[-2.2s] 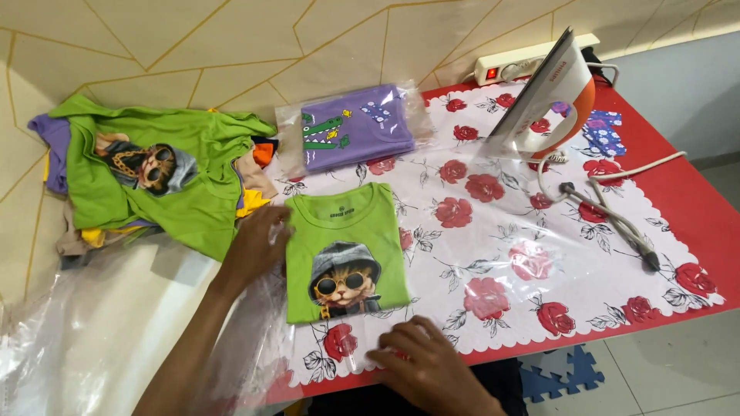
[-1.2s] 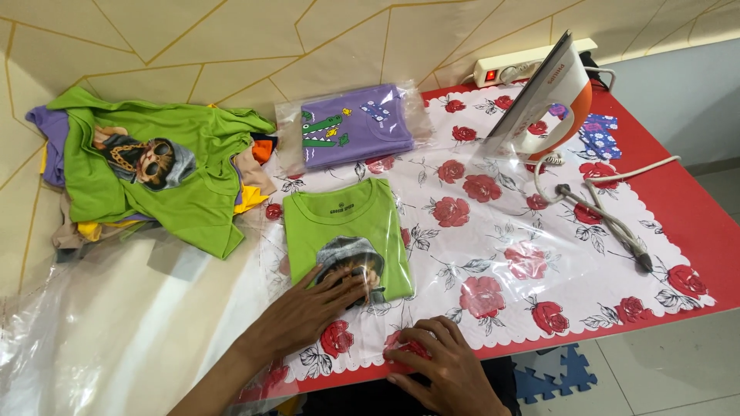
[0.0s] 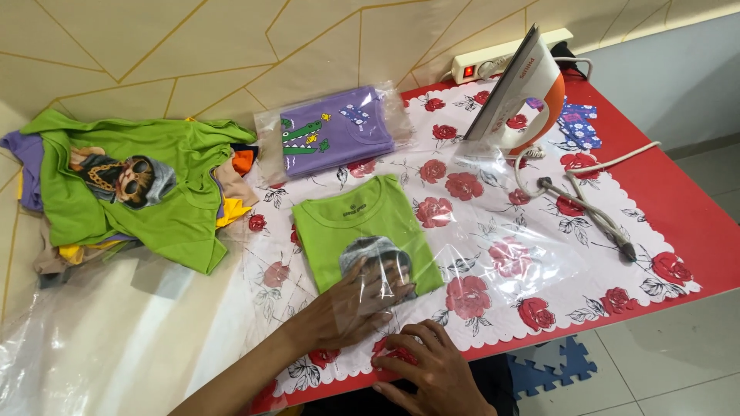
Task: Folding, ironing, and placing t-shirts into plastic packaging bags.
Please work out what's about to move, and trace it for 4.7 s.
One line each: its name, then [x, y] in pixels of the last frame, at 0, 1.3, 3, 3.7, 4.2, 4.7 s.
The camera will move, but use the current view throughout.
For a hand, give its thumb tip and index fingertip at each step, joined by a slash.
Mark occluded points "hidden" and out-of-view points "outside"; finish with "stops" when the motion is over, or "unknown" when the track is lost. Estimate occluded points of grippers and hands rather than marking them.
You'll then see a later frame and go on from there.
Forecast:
folded green cat-print t-shirt: [365, 242] [393, 239] [400, 248] [409, 244] [426, 238] [443, 233]
clear plastic packaging bag: [451, 231] [451, 231] [424, 250] [419, 251] [424, 246] [436, 240]
left hand: [389, 318]/[412, 285] [405, 267]/[414, 226] [383, 269]/[393, 234] [387, 313]/[412, 270] [415, 308]/[438, 262] [436, 300]/[455, 251]
right hand: [371, 381]/[376, 360] [368, 381]/[377, 362] [484, 329]/[507, 271] [494, 332]/[498, 285] [495, 333]/[496, 286] [494, 333]/[491, 289]

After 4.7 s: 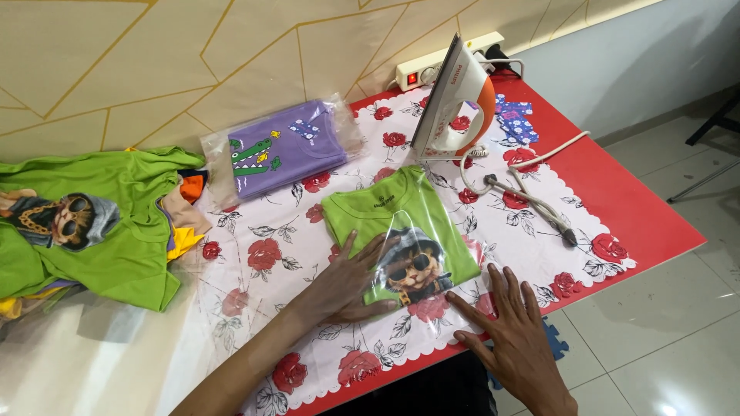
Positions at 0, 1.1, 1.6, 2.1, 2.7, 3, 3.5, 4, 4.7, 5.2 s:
folded green cat-print t-shirt: [400, 239] [407, 236] [390, 248] [387, 249] [389, 252] [384, 270] [395, 264] [402, 259] stops
clear plastic packaging bag: [382, 252] [387, 254] [379, 257] [378, 258] [376, 258] [371, 277] [380, 272] [382, 268] [385, 272] [382, 276]
left hand: [397, 307]/[412, 257] [421, 281]/[427, 232] [395, 304]/[379, 286] [422, 281]/[443, 249] [431, 289]/[445, 248] [426, 305]/[441, 263] [408, 252]/[436, 242] [416, 280]/[433, 237] [397, 297]/[406, 248] [363, 303]/[359, 253]
right hand: [456, 333]/[449, 290] [463, 341]/[462, 292] [486, 321]/[497, 271] [455, 283]/[458, 246] [441, 309]/[444, 257] [441, 328]/[446, 273] [453, 319]/[457, 266] [452, 322]/[457, 267] [461, 313]/[464, 258] [411, 232]/[417, 192]

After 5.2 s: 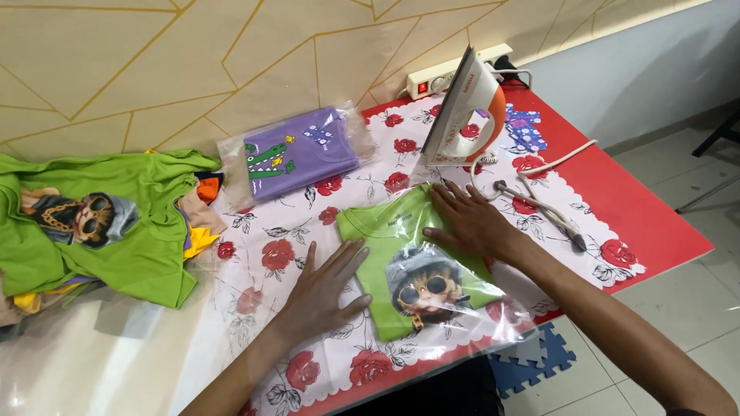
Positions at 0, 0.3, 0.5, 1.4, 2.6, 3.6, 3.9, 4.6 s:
small blue floral tag: hidden hidden hidden hidden hidden [514, 137] [530, 121] [346, 288]
left hand: [375, 301]/[371, 253] [355, 300]/[347, 250] [323, 304]/[315, 260] [375, 272]/[360, 225] [370, 265]/[346, 217] [320, 284]/[301, 241] [297, 305]/[268, 259] [318, 356]/[312, 313]
right hand: [421, 233]/[427, 195] [420, 231]/[429, 191] [420, 226]/[428, 185] [363, 256]/[357, 214] [453, 165]/[460, 170] [524, 144]/[522, 153] [545, 119]/[540, 120] [369, 279]/[356, 284]

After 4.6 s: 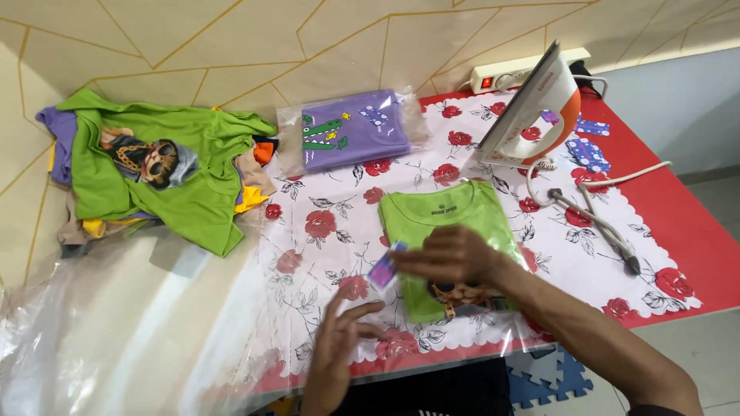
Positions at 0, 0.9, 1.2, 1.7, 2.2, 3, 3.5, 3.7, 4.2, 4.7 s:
small blue floral tag: [386, 267] [292, 293] [285, 295] [304, 291] [308, 285] [296, 271] [311, 274] [304, 264] [299, 295] [301, 268]
left hand: [354, 323]/[350, 284] [291, 309]/[294, 294] [282, 311]/[274, 284] [298, 300]/[304, 299] [300, 288]/[308, 274] [283, 270]/[297, 273] [297, 272]/[313, 275] [289, 265]/[306, 263] [290, 292]/[301, 291] [291, 265]/[305, 267]
right hand: [409, 262]/[397, 265] [387, 297]/[366, 283] [386, 295]/[363, 284] [386, 290]/[366, 279] [387, 287]/[369, 278] [389, 297]/[365, 283] [388, 290]/[384, 289] [386, 303]/[385, 293] [380, 292]/[366, 272] [386, 287]/[375, 263]

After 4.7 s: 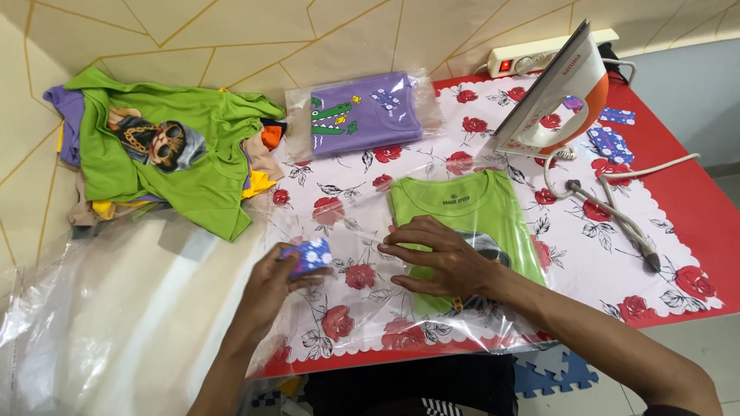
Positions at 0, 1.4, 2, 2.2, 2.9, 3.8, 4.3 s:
small blue floral tag: [306, 257] [432, 234] [446, 230] stops
left hand: [296, 253]/[311, 256] [403, 255]/[424, 225] [409, 251]/[421, 213] [368, 255]/[374, 215] [322, 234]/[319, 199] [438, 331]/[450, 274] [397, 365]/[408, 343]
right hand: [392, 278]/[381, 253] [470, 181]/[447, 165] [441, 208]/[431, 181] [433, 220]/[428, 184] [438, 228]/[432, 176] [441, 231]/[428, 181] [460, 185]/[449, 166]

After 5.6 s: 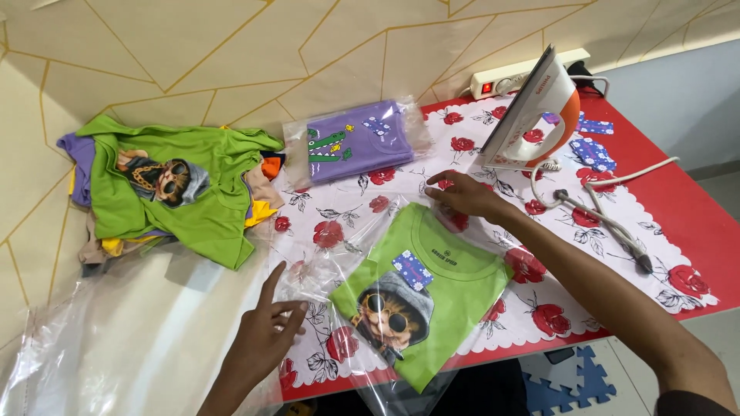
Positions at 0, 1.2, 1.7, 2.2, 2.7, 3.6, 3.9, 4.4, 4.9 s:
folded green cat-print t-shirt: [420, 291] [428, 256] [426, 255] [416, 244] [420, 247] [417, 252] [416, 249] stops
clear plastic packaging bag: [408, 287] [417, 248] [417, 248] [410, 236] [413, 240] [414, 250] [414, 246] [416, 246] [412, 242]
small blue floral tag: [413, 270] [426, 242] [424, 240] [416, 233] [418, 235] [414, 235] stops
left hand: [306, 307]/[283, 263] [321, 233]/[288, 204] [319, 233]/[289, 195] [302, 235]/[293, 196] [317, 252]/[307, 225] [312, 231]/[310, 218] [312, 227]/[295, 207] [314, 227]/[305, 209] [310, 222]/[305, 204]
right hand: [427, 191]/[428, 189] [466, 169]/[455, 153] [468, 174]/[459, 153] [474, 168]/[459, 151] [475, 176]/[465, 168] [458, 186]/[451, 178] [461, 181]/[459, 158] [459, 178]/[463, 163] [463, 171]/[459, 159]

